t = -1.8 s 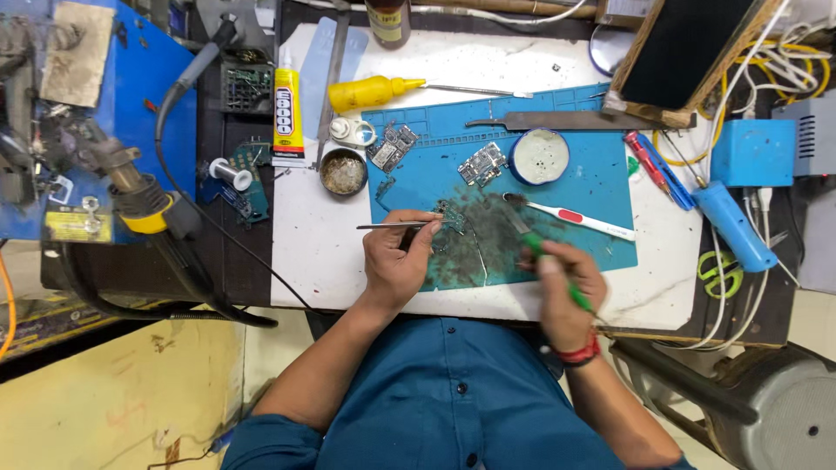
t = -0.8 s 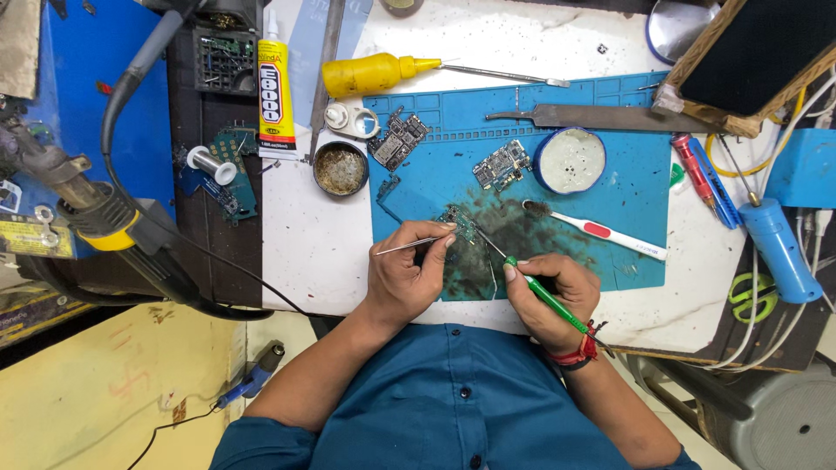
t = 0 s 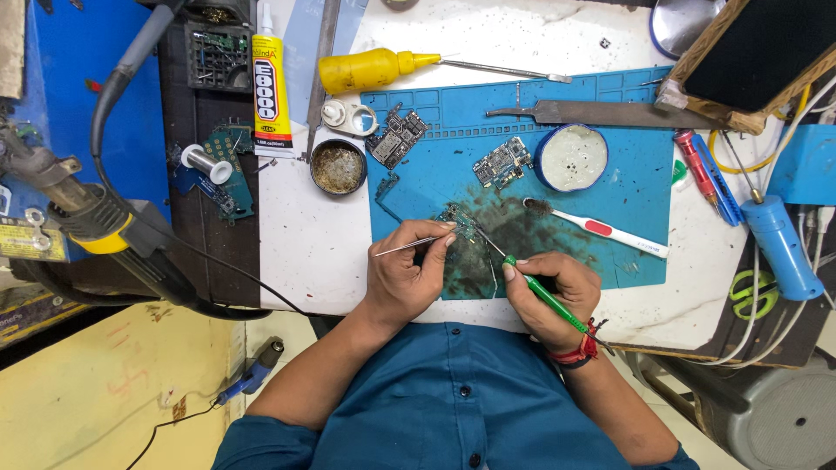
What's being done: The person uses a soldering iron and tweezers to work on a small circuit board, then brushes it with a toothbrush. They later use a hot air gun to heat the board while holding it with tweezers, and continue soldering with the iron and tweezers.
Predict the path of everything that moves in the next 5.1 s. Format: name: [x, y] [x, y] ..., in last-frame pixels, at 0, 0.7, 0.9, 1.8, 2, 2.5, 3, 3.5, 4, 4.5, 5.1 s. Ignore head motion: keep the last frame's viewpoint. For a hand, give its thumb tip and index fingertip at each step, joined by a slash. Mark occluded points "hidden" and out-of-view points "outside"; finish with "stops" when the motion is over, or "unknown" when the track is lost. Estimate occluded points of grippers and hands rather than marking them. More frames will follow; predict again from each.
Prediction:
green soldering iron: [536, 286] [536, 288] [537, 288] [537, 288] [537, 288] [537, 287] [536, 288] [536, 287] [536, 286] [535, 285] [555, 278]
right hand: [509, 270]/[519, 268] [510, 270]/[520, 269] [510, 271]/[520, 270] [510, 271]/[519, 270] [510, 270]/[520, 269] [511, 270]/[521, 268] [510, 269]/[521, 268] [509, 268]/[519, 267] [509, 267]/[518, 267] [508, 267]/[518, 265] [529, 256]/[540, 256]

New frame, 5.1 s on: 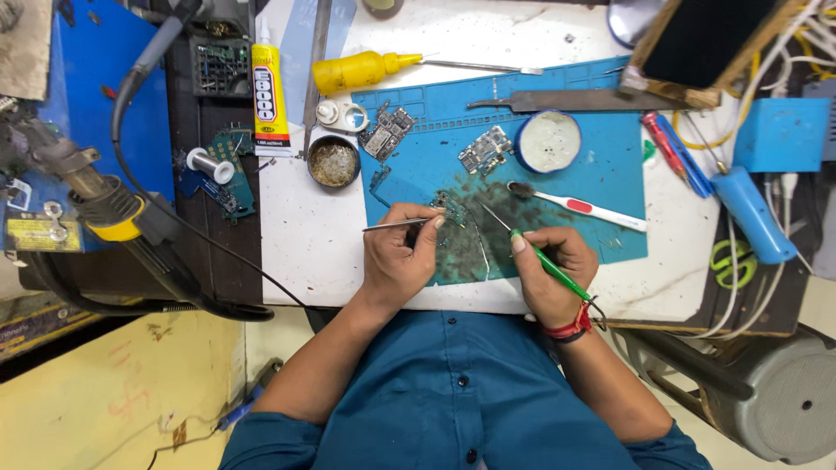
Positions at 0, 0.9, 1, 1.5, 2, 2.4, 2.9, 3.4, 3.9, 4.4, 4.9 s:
green soldering iron: [543, 260] [464, 227] [464, 226] [508, 236] [514, 273] [501, 276] stops
metal tweezers: [400, 225] [310, 294] [309, 296] [349, 251] [375, 232] [380, 236] stops
small teal circuit board with a long thin arm: [451, 209] [438, 220] [433, 217] [424, 209] stops
left hand: [438, 218]/[433, 212] [343, 282]/[332, 274] [342, 285]/[331, 277] [383, 248]/[375, 238] [411, 227]/[407, 227] [412, 229]/[408, 229] stops
right hand: [518, 240]/[528, 239] [460, 240]/[434, 207] [447, 241]/[437, 203] [490, 237]/[506, 191] [485, 259]/[495, 255] [474, 261]/[485, 260] stops

